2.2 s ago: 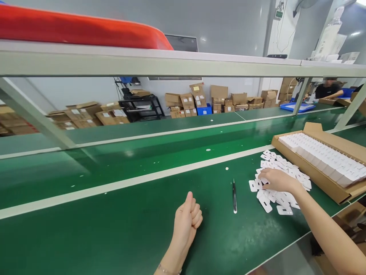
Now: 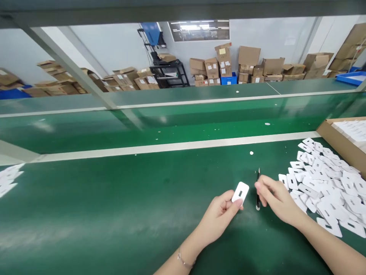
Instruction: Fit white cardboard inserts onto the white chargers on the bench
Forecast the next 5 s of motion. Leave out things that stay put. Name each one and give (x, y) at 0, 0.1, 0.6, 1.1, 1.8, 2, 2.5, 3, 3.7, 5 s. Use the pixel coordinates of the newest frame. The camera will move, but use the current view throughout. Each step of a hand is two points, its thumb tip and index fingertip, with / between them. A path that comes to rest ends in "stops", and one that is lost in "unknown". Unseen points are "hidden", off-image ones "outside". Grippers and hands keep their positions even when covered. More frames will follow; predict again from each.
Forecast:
white slotted insert: (240, 192) (246, 199) (245, 199) (245, 202) (240, 196) (238, 193) (244, 198) (247, 193) stops
left hand: (244, 199)/(241, 212) (249, 206)/(244, 219) (249, 209)/(242, 220) (249, 212)/(241, 222) (245, 204)/(238, 214) (241, 202)/(235, 211) (244, 201)/(243, 216) (247, 205)/(245, 207) (239, 196)/(239, 204) (245, 200)/(238, 203)
right hand: (254, 183)/(263, 198) (248, 191)/(258, 203) (246, 191)/(259, 207) (257, 175)/(256, 186) (252, 187)/(242, 180) (252, 182)/(260, 194) (247, 192)/(259, 208) (251, 187)/(259, 204) (250, 188)/(252, 203) (250, 187)/(251, 204)

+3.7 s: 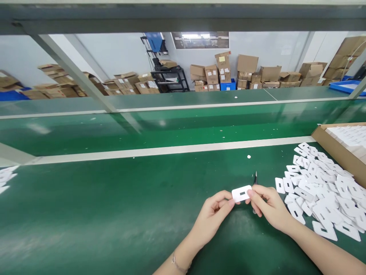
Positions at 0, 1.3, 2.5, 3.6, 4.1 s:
left hand: (235, 199)/(236, 207) (241, 203)/(235, 207) (243, 206)/(244, 204) (241, 203)/(234, 210) (242, 203)/(238, 207)

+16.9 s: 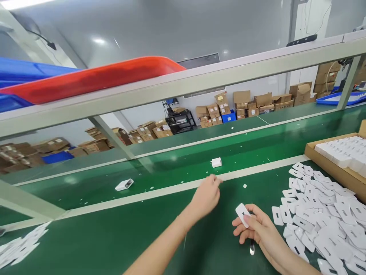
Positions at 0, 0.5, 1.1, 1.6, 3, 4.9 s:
white slotted insert: (244, 215) (249, 205) (242, 222) (232, 239) (234, 229) hidden
white charger: (216, 162) (229, 155) (212, 245) (189, 248) (195, 233) outside
left hand: (225, 187)/(226, 186) (232, 156)/(231, 153) (235, 235)/(229, 228) (226, 245)/(233, 230) (231, 230)/(229, 215) unknown
right hand: (244, 210)/(242, 213) (250, 197)/(240, 198) (238, 227)/(234, 213) (228, 248)/(222, 232) (234, 220)/(228, 220) (356, 176)/(357, 172)

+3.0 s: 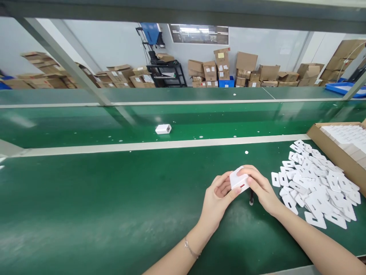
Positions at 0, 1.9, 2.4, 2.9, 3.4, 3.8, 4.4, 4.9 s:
white charger: (239, 180) outside (355, 144) hidden hidden hidden hidden hidden
white charger: (164, 129) (164, 129) (164, 129) (164, 129) (210, 119) (237, 202) (230, 201) (222, 201)
white slotted insert: hidden hidden hidden hidden hidden hidden (299, 175) (253, 165)
right hand: (245, 178)/(236, 178) (346, 159)/(347, 156) (332, 148)/(335, 146) (255, 128)/(252, 120) (218, 132)/(215, 120) (258, 190)/(234, 163) (297, 181)/(296, 175) (253, 164)/(242, 157)

